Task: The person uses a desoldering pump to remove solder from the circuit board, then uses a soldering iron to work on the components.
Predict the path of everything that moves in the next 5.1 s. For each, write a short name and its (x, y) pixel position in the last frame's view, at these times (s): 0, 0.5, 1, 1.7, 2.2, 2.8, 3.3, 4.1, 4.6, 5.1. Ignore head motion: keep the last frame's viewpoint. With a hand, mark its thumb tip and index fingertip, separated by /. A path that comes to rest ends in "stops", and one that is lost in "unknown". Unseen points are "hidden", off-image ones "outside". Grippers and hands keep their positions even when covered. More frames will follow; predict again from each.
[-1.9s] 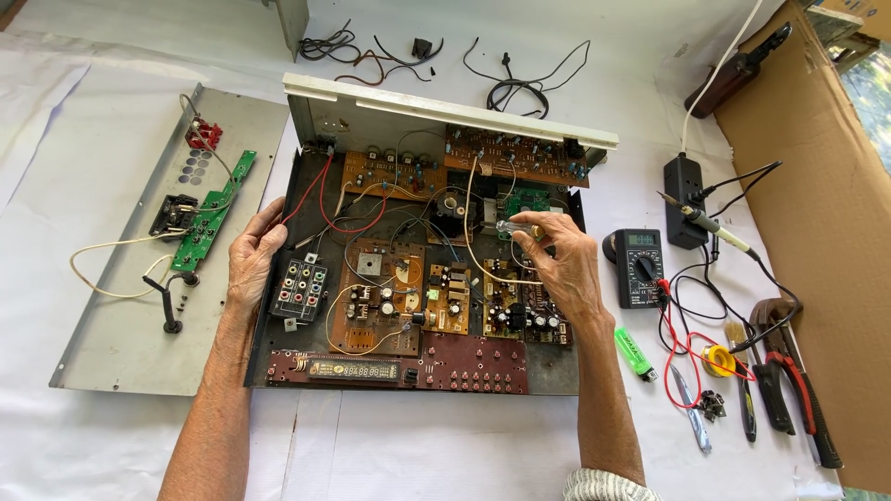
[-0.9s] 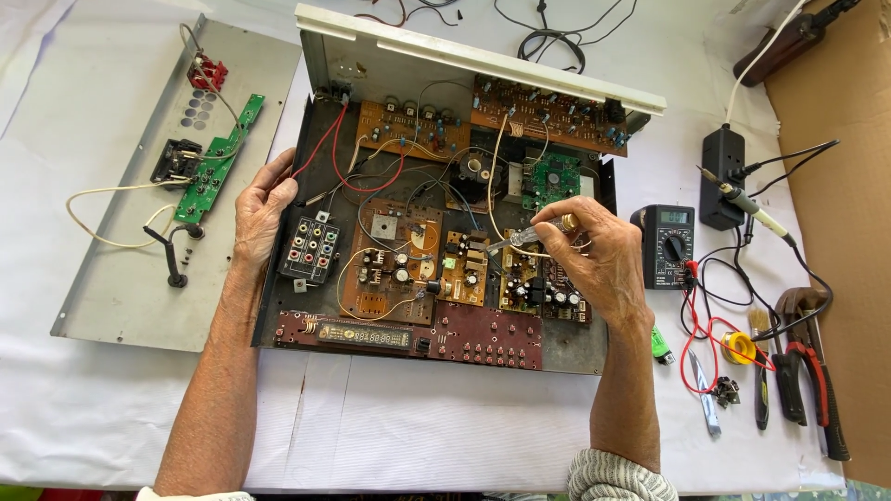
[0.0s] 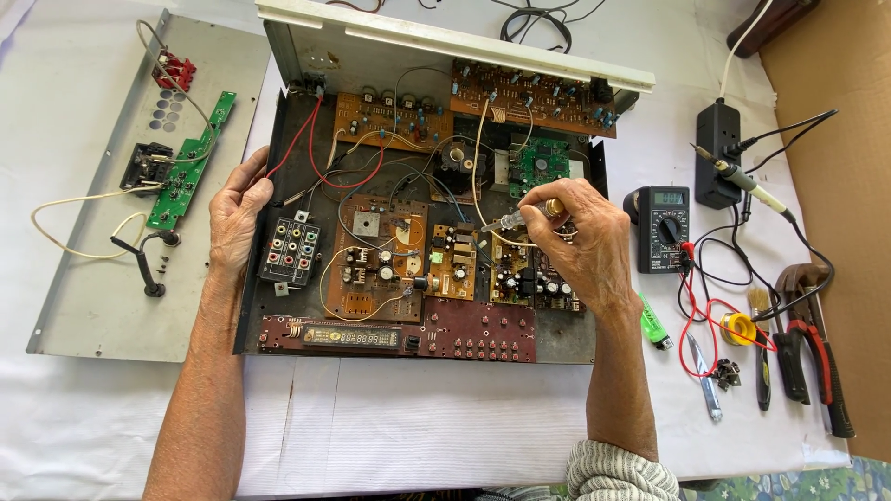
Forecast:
clear-handled tester screwdriver: (517, 218) (504, 223) (477, 243) (470, 261) (470, 255) (467, 257) (468, 255) (475, 252) stops
right hand: (522, 207)/(521, 205) (510, 215)/(510, 211) (482, 236)/(482, 231) (472, 248)/(470, 245) (474, 241)/(471, 240) (471, 245)/(470, 243) (467, 245)/(465, 241) (475, 247)/(474, 245) stops

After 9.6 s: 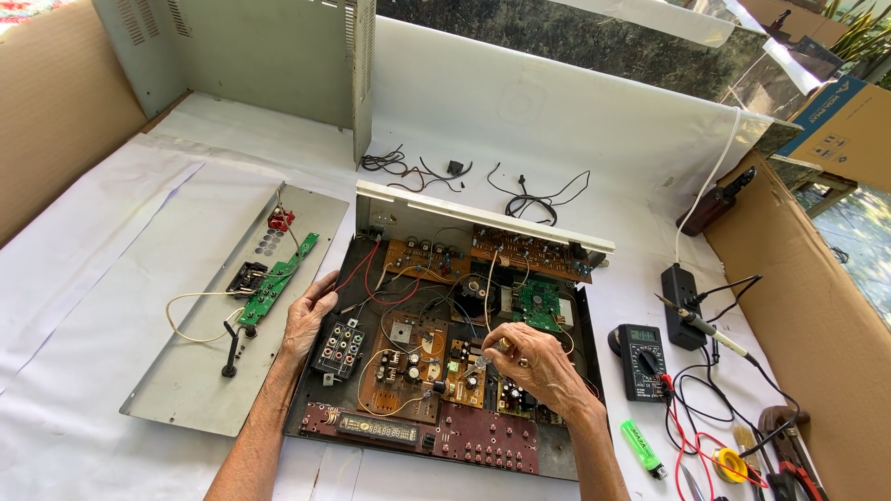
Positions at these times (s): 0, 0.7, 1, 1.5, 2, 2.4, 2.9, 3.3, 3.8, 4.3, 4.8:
clear-handled tester screwdriver: (486, 358) (502, 349) (497, 344) (491, 348) (487, 348) (521, 340) (506, 338) (503, 338) (528, 338) (522, 342) (517, 346)
right hand: (488, 352)/(490, 355) (508, 342)/(510, 339) (503, 340)/(503, 335) (496, 343)/(494, 339) (492, 344)/(489, 341) (532, 334)/(531, 335) (512, 331)/(511, 331) (508, 332)/(508, 331) (533, 328)/(534, 329) (525, 331)/(526, 335) (522, 335)/(522, 339)

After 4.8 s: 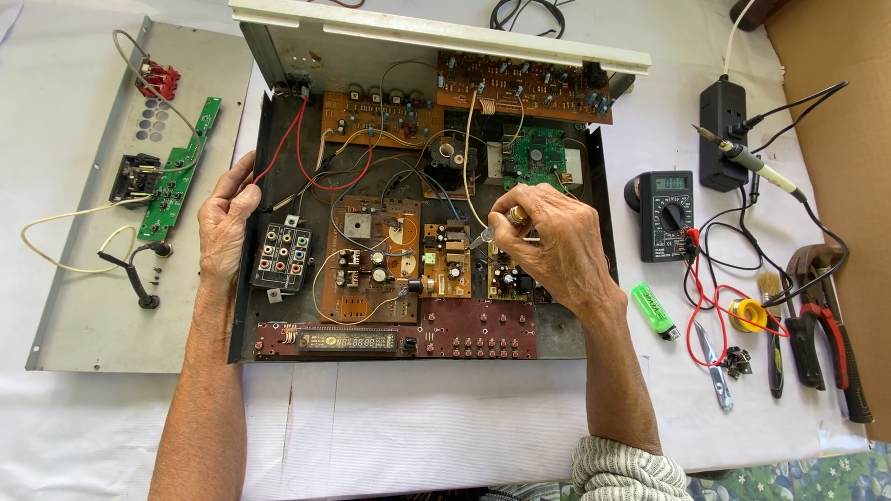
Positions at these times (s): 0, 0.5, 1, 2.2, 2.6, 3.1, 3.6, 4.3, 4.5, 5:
clear-handled tester screwdriver: (491, 232) (493, 244) (474, 254) (456, 259) (461, 258) (456, 261) (467, 258) (472, 243) (463, 244) (518, 228)
right hand: (498, 216)/(498, 222) (496, 224)/(498, 228) (475, 242)/(476, 244) (456, 258)/(454, 253) (462, 245)/(460, 246) (461, 248)/(465, 252) (468, 246)/(469, 250) (473, 231)/(475, 234) (463, 234)/(464, 235) (534, 210)/(535, 214)

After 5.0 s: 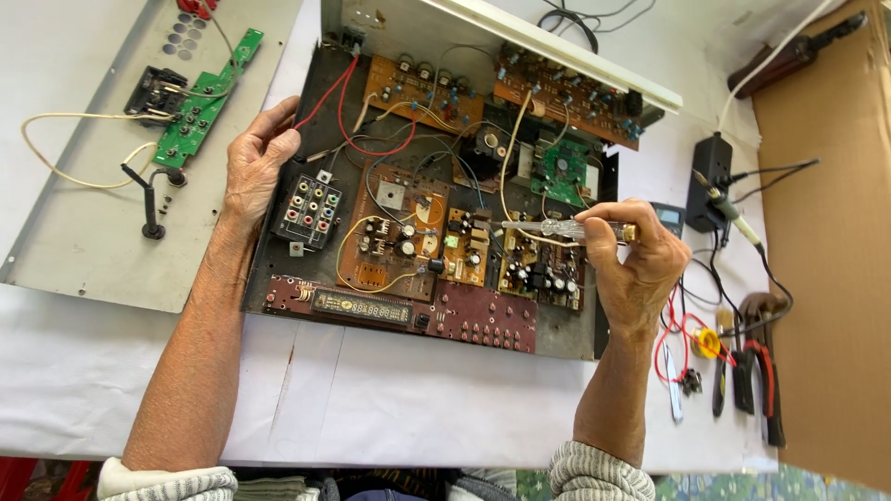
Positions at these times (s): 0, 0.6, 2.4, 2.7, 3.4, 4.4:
clear-handled tester screwdriver: (567, 228) (673, 353) (636, 349) stops
black-handled paintbrush: (721, 362) (721, 362) (743, 390) (797, 410) (615, 331) (569, 343)
left hand: (300, 129)/(298, 98) (300, 152)/(301, 115) unknown
right hand: (590, 214)/(586, 218) (679, 365)/(688, 357) (734, 417)/(748, 419) (802, 434)/(819, 436) (635, 351)/(631, 344) (600, 343)/(585, 346)

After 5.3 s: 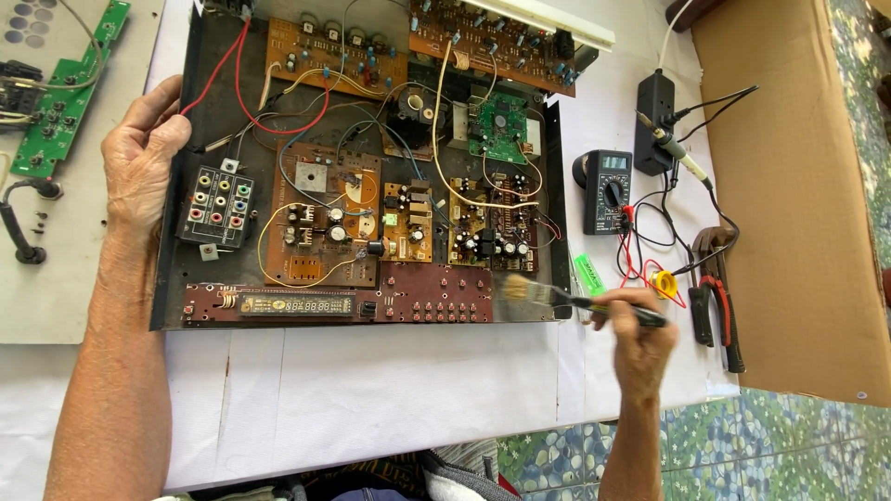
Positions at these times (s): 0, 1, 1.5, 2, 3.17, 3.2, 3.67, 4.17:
black-handled paintbrush: (579, 302) (582, 289) (588, 324) (588, 327) (645, 334) (639, 333) (631, 353) (608, 379)
left hand: (186, 122)/(185, 80) (185, 126)/(182, 84) (187, 128)/(184, 86) (187, 129)/(186, 86) (188, 125)/(188, 78) (188, 125)/(191, 78) (195, 119)/(204, 73) (191, 112)/(194, 65)
right hand: (622, 303)/(608, 303) (589, 303)/(584, 297) (614, 320)/(597, 325) (605, 324)/(597, 331) (679, 334)/(670, 334) (667, 336)/(661, 334) (660, 365)/(655, 363) (638, 384)/(629, 386)

